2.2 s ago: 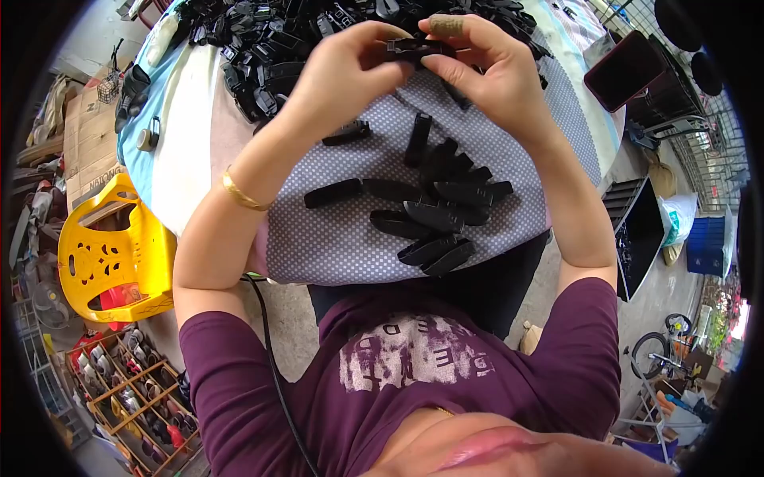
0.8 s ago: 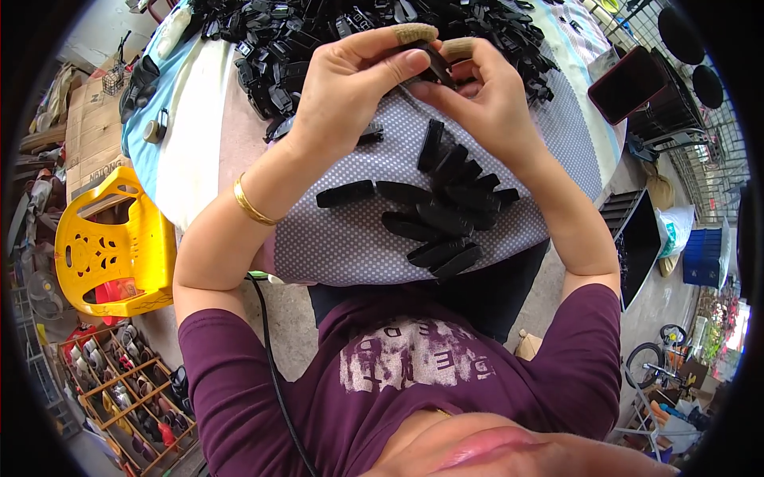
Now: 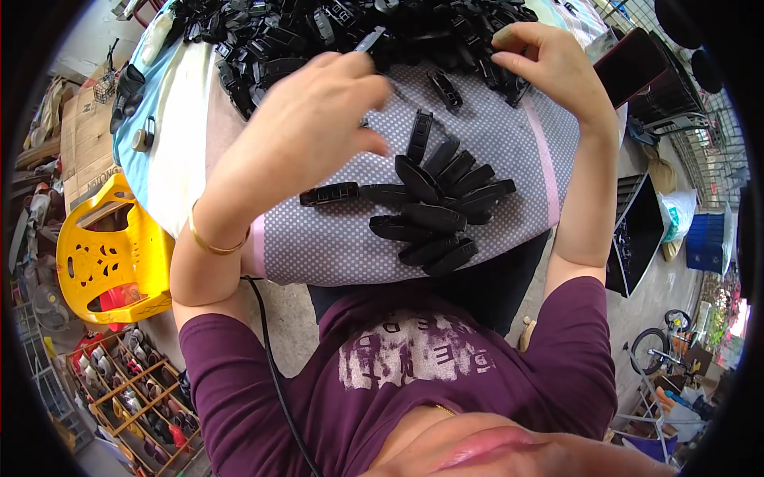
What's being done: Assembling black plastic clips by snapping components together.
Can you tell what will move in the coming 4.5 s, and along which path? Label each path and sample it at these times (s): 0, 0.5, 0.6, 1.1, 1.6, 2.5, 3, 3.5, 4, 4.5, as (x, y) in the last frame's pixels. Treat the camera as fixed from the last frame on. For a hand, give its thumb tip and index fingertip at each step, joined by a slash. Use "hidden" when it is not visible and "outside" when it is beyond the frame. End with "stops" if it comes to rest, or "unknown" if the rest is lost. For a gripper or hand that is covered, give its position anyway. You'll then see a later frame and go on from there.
black plastic clip: (369, 42) (403, 58) (405, 50) (395, 58) (397, 44) (397, 46) (405, 61) (392, 116) (380, 171) (380, 171)
black plastic clip: hidden hidden hidden hidden hidden hidden hidden hidden (432, 73) (396, 52)
left hand: (375, 141)/(374, 98) (398, 83)/(390, 59) (403, 71)/(399, 49) (398, 72)/(392, 32) (400, 68)/(374, 4) (380, 49)/(373, 5) (376, 54)/(387, 5) (433, 148)/(443, 102) (420, 78)/(428, 58) (387, 48)/(396, 31)
right hand: (496, 58)/(497, 43) (478, 55)/(476, 27) (472, 40)/(471, 10) (414, 63)/(414, 32) (417, 55)/(413, 17) (404, 70)/(402, 39) (389, 100)/(394, 75) (515, 58)/(526, 48) (542, 45)/(531, 15) (448, 36)/(428, 12)

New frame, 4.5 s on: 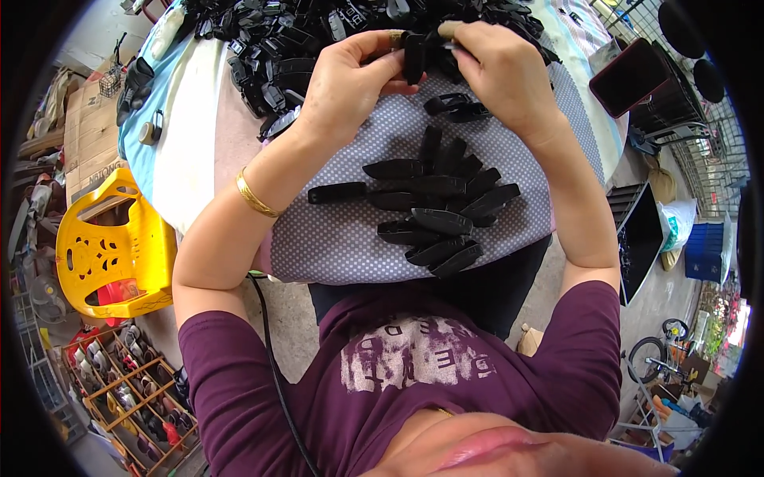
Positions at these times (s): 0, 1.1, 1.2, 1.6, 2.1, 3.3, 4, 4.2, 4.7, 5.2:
black plastic clip: (413, 57) (420, 51) (421, 52) (430, 76) (397, 148) stops
black plastic clip: hidden hidden hidden hidden hidden (414, 43) (425, 54) (431, 60) (400, 60) (427, 161)
black plastic clip insert: hidden hidden hidden hidden (453, 34) (434, 51) hidden hidden hidden hidden
left hand: (403, 53)/(411, 37) (399, 40)/(417, 23) (398, 40)/(418, 25) (423, 60)/(423, 27) (447, 125)/(434, 101) (397, 55)/(393, 9) (413, 49)/(427, 28) (410, 52)/(432, 33) (413, 65)/(414, 13) (435, 114)/(435, 94)
right hand: (461, 44)/(443, 20) (414, 74)/(419, 59) (413, 80)/(413, 62) (449, 93)/(441, 59) (454, 47)/(444, 24) (444, 45)/(425, 44) (416, 84)/(420, 62) (409, 86)/(427, 63) (412, 77)/(401, 53) (445, 88)/(456, 76)

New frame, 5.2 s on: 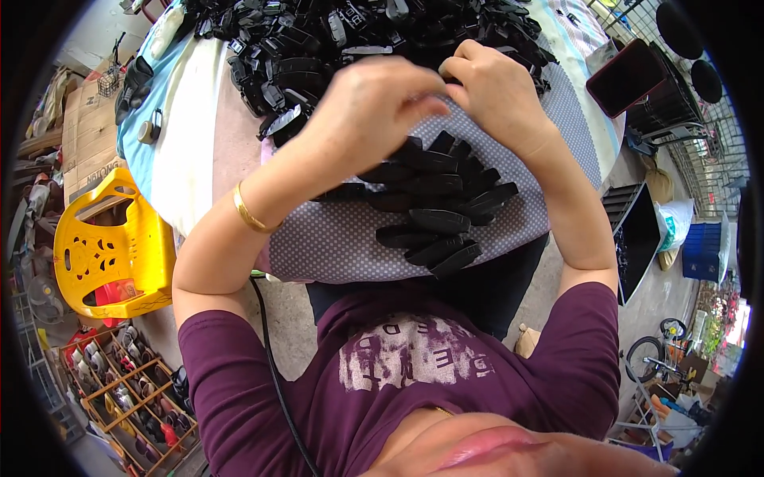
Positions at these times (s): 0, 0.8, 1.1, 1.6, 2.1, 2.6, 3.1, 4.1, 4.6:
black plastic clip: hidden (409, 43) (412, 52) (418, 56) (450, 163) stops
black plastic clip: hidden hidden hidden hidden hidden (393, 44) (404, 44) (418, 53) (455, 144)
black plastic clip insert: hidden hidden hidden hidden (491, 26) (451, 38) (433, 47) hidden hidden
left hand: (433, 113)/(434, 94) (404, 56)/(407, 28) (408, 48)/(413, 25) (423, 83)/(437, 50) (376, 66)/(392, 50) (375, 35)/(381, 25) (383, 45)/(406, 22) (409, 49)/(422, 25) (448, 152)/(468, 120)
right hand: (443, 88)/(454, 76) (428, 71)/(427, 33) (416, 74)/(427, 46) (443, 76)/(440, 53) (493, 30)/(486, 16) (455, 41)/(435, 14) (434, 62)/(426, 28) (410, 81)/(408, 59) (499, 50)/(509, 41)

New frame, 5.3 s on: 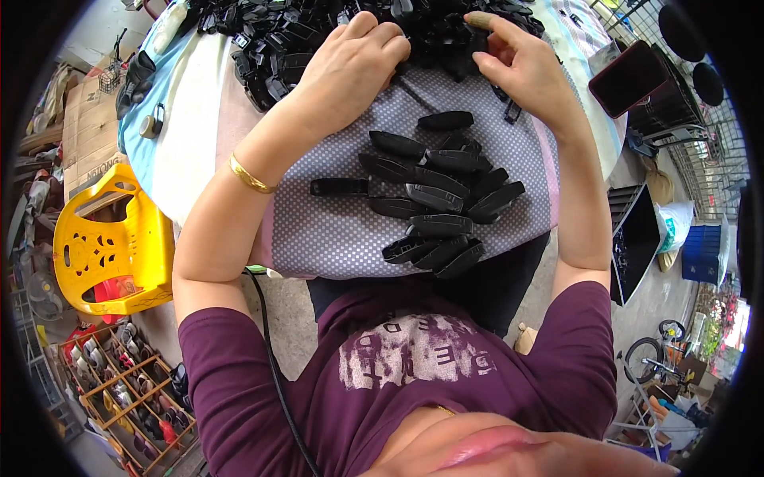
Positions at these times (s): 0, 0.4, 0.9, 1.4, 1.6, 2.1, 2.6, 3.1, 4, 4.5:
black plastic clip: hidden (394, 28) (411, 44) (424, 44) (424, 47) (422, 51) (466, 154) stops
black plastic clip: hidden (419, 90) (419, 90) (419, 90) (419, 90) (419, 90) (432, 91) (427, 55) (417, 44) (421, 44)
black plastic clip insert: (512, 112) (518, 105) (484, 97) (441, 53) hidden hidden hidden hidden hidden hidden
black plastic clip insert: hidden hidden hidden hidden hidden hidden hidden (454, 48) (436, 49) (437, 51)
left hand: (383, 67)/(399, 50) (399, 47)/(396, 23) (414, 63)/(414, 43) (420, 63)/(421, 37) (416, 50)/(421, 28) (414, 43)/(424, 21) (423, 97)/(443, 75) (431, 78)/(417, 55) (414, 49)/(409, 19) (418, 53)/(411, 21)
right hand: (479, 58)/(468, 21) (531, 90)/(520, 64) (488, 98)/(481, 78) (436, 71)/(445, 49) (423, 70)/(438, 44) (422, 79)/(419, 62) (514, 62)/(493, 43) (458, 60)/(454, 42) (428, 70)/(430, 32) (426, 72)/(432, 38)

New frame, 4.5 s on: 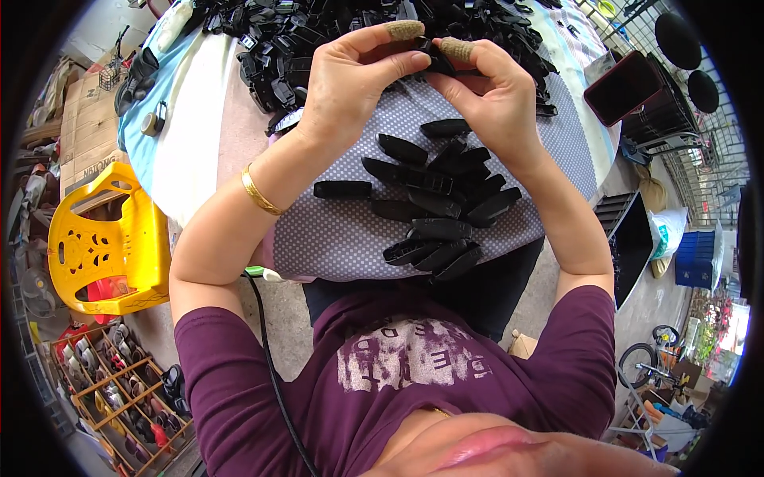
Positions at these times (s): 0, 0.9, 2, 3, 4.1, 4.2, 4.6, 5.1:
black plastic clip: (425, 52) (430, 66) (478, 167) stops
black plastic clip: hidden hidden (420, 86) (422, 59) (421, 60) (420, 59) (419, 58) (425, 65)
left hand: (421, 62)/(416, 30) (422, 61)/(437, 36) (403, 95)/(413, 72) (431, 73)/(431, 43) (419, 77)/(419, 55) (420, 75)/(419, 52) (407, 52)/(416, 36) (412, 53)/(427, 29)
right hand: (428, 80)/(435, 48) (440, 96)/(446, 63) (446, 64)/(438, 42) (439, 66)/(434, 59) (449, 68)/(437, 48) (443, 68)/(433, 45) (432, 67)/(432, 50) (423, 92)/(419, 59)

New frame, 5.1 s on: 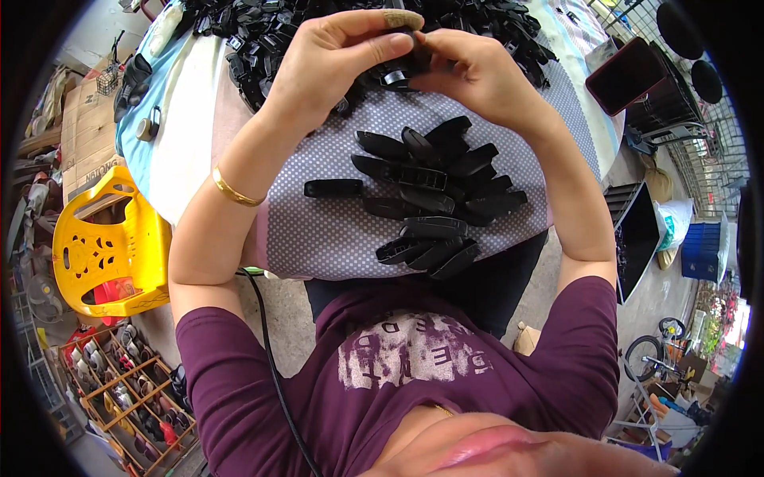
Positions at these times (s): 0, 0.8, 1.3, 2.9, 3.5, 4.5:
black plastic clip: (414, 56) (399, 150) stops
black plastic clip: hidden hidden (406, 38) (450, 138) (426, 130) (426, 130)
black plastic clip: hidden hidden hidden hidden (353, 49) (412, 52)
black plastic clip insert: hidden (411, 83) (411, 83) hidden (425, 36) (423, 56)
left hand: (400, 44)/(415, 19) (363, 33)/(365, 13) (376, 31)/(393, 15) (452, 146)/(465, 112) (338, 45)/(361, 28) (400, 45)/(410, 21)
right hand: (416, 84)/(411, 50) (438, 40)/(437, 30) (430, 39)/(416, 24) (422, 97)/(414, 74) (432, 45)/(437, 30) (406, 78)/(409, 53)

